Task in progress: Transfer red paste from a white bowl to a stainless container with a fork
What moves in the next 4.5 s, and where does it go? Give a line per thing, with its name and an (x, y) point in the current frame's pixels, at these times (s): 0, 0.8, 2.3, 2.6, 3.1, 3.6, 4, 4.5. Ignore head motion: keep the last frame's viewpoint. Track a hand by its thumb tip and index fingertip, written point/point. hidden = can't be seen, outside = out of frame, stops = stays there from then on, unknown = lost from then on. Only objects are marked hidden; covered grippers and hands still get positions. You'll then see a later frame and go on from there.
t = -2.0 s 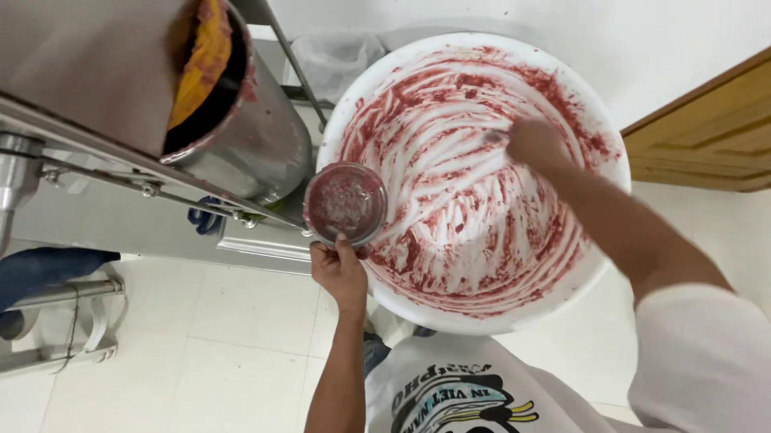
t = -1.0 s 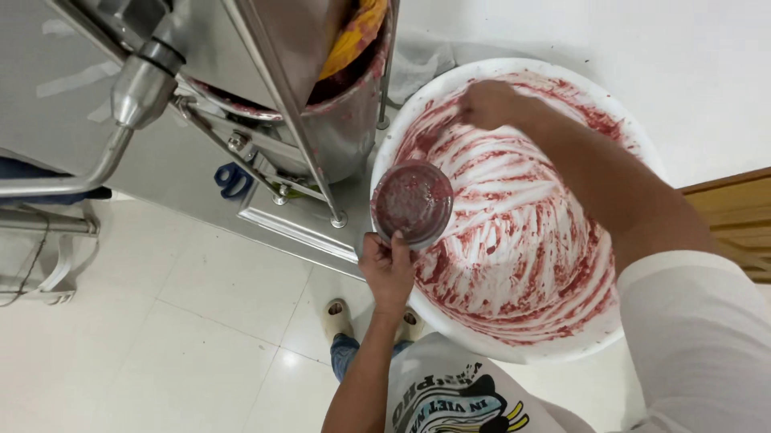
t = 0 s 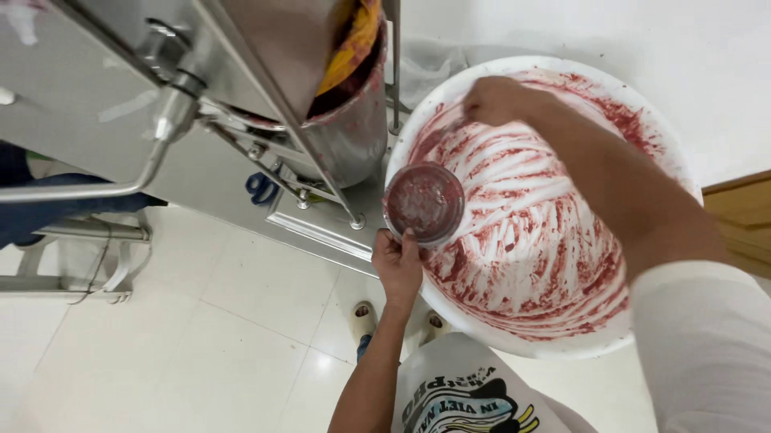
small steel bowl: (424, 203) (423, 172) (460, 256) (453, 259) (431, 262) (386, 277) (367, 275) (390, 242)
metal fork: (448, 129) (388, 62) (516, 94) (417, 167) (513, 112) (442, 137) (417, 167) (478, 178)
left hand: (406, 231)/(400, 250) (404, 198)/(395, 215) (433, 272)/(429, 284) (425, 276)/(422, 290) (409, 284)/(401, 299) (369, 306)/(366, 321) (349, 304)/(349, 321) (371, 267)/(370, 277)
right hand: (462, 115)/(469, 125) (437, 79)/(410, 51) (529, 100)/(532, 98) (436, 165)/(440, 163) (523, 106)/(534, 109) (456, 131)/(465, 134) (428, 165)/(430, 162) (515, 165)/(503, 164)

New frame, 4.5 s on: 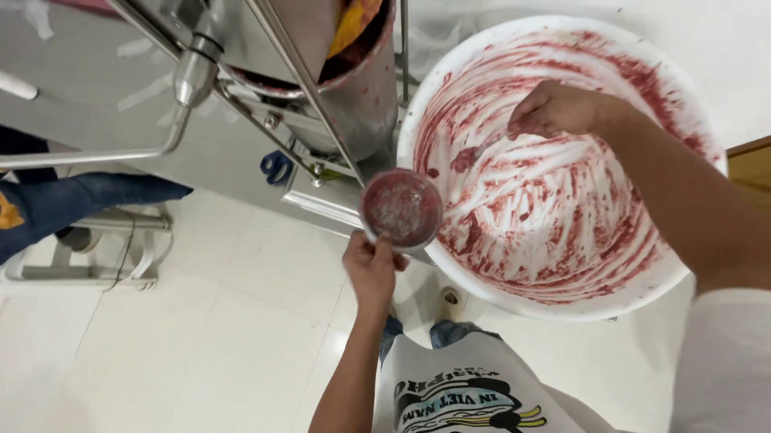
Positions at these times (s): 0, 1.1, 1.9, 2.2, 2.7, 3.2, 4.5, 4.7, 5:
small steel bowl: (401, 209) (423, 126) (425, 137) (417, 137) (429, 124) (444, 96) (414, 132) (412, 145) (422, 136)
metal fork: (488, 143) (477, 20) (469, 141) (464, 135) (464, 161) (425, 189) (469, 98) (481, 73) (412, 30)
left hand: (384, 235)/(384, 244) (400, 150)/(394, 170) (409, 169)/(408, 182) (398, 169)/(397, 182) (404, 151)/(401, 166) (411, 126)/(409, 142) (386, 163)/(384, 178) (391, 171)/(387, 183) (399, 162)/(391, 182)
right hand: (526, 128)/(513, 128) (519, 20)/(519, 23) (481, 158)/(474, 145) (485, 155)/(478, 140) (461, 200)/(471, 190) (425, 181)/(423, 188) (457, 141)/(456, 148) (520, 103)/(508, 104) (443, 23)/(435, 52)

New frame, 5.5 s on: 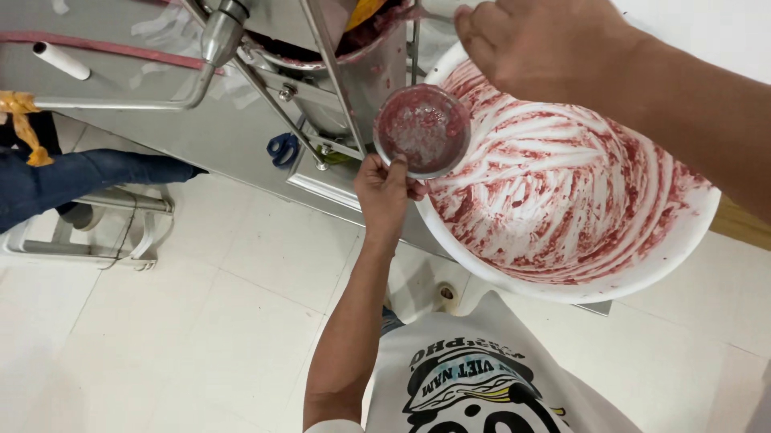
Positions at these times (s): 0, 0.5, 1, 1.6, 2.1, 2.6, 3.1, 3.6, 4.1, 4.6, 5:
small steel bowl: (422, 131) (427, 119) (424, 132) (421, 128) (408, 165) (379, 186) (386, 192) (401, 196) (424, 149) (422, 143) (426, 143)
metal fork: (431, 16) (460, 160) (484, 118) (453, 91) (477, 78) (440, 126) (443, 128) (495, 112) (458, 178) (492, 167) (478, 239)
left hand: (399, 156)/(396, 171) (403, 150)/(403, 160) (409, 163)/(410, 175) (412, 161)/(410, 180) (398, 195)/(403, 208) (371, 219)/(377, 231) (376, 222)/(375, 243) (390, 225)/(395, 238) (416, 183)/(418, 199) (412, 176)/(415, 186) (412, 176)/(415, 185)
right hand: (505, 25)/(463, 11) (466, 188)/(470, 194) (498, 132)/(498, 132) (474, 87)/(479, 88) (492, 78)/(499, 72) (457, 125)/(460, 119) (473, 116)/(473, 120) (512, 127)/(505, 118) (474, 181)/(463, 168) (513, 202)/(506, 181) (493, 246)/(493, 242)

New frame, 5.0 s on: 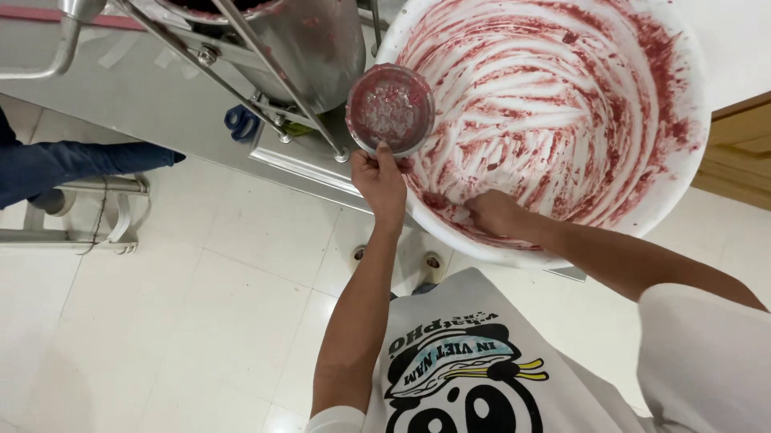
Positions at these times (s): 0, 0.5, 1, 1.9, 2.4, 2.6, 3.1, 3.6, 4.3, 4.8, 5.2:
small steel bowl: (390, 111) (393, 97) (406, 40) (391, 139) (332, 202) (332, 195) (384, 183) (453, 159) (442, 151) (439, 145) (442, 143)
metal fork: (455, 210) (477, 193) outside outside (321, 65) (343, 63) (536, 110) (669, 36) (681, 150) (656, 27) (678, 118)
left hand: (377, 148)/(381, 158) (376, 129)/(376, 143) (379, 80)/(361, 103) (365, 165)/(360, 176) (316, 209)/(309, 222) (305, 207)/(296, 220) (352, 201)/(344, 216) (431, 187)/(423, 198) (428, 177)/(426, 189) stops
right hand: (470, 217)/(470, 213) (514, 200)/(500, 194) outside (491, 35)/(462, 35) (314, 101)/(306, 102) (355, 83)/(347, 85) (545, 144)/(532, 138) (707, 63)/(694, 35) (680, 151)/(684, 161) (671, 41)/(696, 51) (717, 129)/(722, 143)

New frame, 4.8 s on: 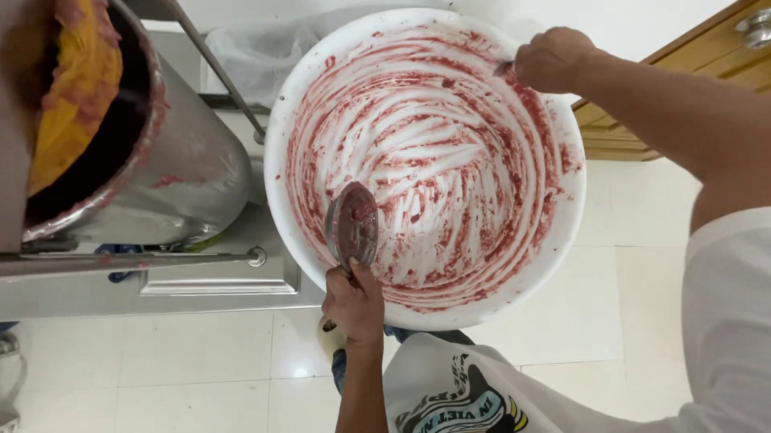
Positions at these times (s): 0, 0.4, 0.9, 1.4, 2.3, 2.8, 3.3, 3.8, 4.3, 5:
small steel bowl: (352, 227) (354, 224) (356, 220) (363, 215) (290, 173) (277, 204) (332, 209) (360, 221) (348, 217) (351, 214)
metal fork: (507, 66) (551, 139) (542, 237) (454, 296) (212, 88) (180, 107) (449, 64) (467, 66) (485, 81) (468, 83)
left hand: (352, 262)/(349, 277) (349, 259)/(354, 272) (350, 256)/(354, 269) (355, 250)/(358, 265) (265, 202)/(254, 233) (255, 231)/(241, 266) (315, 243)/(312, 259) (348, 257)/(344, 275) (343, 253)/(342, 270) (346, 251)/(346, 267)
right hand: (523, 76)/(545, 80) (584, 143)/(592, 153) (574, 246)/(580, 247) (478, 292)/(474, 297) (249, 64)/(247, 75) (261, 113)/(206, 94) (514, 69)/(481, 74) (471, 60)/(489, 71) (520, 82)/(514, 72) (475, 80)/(489, 79)

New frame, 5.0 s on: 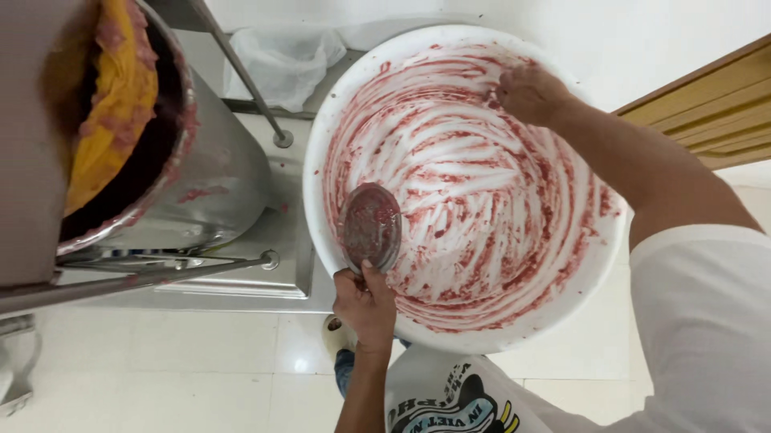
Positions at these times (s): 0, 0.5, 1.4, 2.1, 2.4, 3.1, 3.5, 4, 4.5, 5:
small steel bowl: (371, 229) (364, 226) (354, 225) (336, 232) (305, 252) (272, 282) (283, 302) (266, 311) (313, 247) (313, 265)
metal fork: (495, 96) (535, 143) (497, 286) (377, 288) (403, 294) (364, 275) (337, 228) (328, 220) (327, 155) (214, 136)
left hand: (364, 265)/(363, 282) (358, 263)/(357, 281) (345, 266)/(347, 281) (320, 275)/(325, 287) (296, 292)/(296, 310) (269, 328)/(274, 346) (280, 347)/(286, 367) (256, 361)/(259, 380) (298, 288)/(296, 306) (297, 302)/(293, 325)
right hand: (503, 94)/(518, 93) (551, 154)/(554, 140) (526, 299)/(524, 292) (402, 299)/(394, 291) (423, 305)/(414, 305) (360, 267)/(359, 270) (351, 242)/(345, 241) (333, 236)/(330, 231) (395, 182)/(367, 190) (315, 157)/(261, 137)

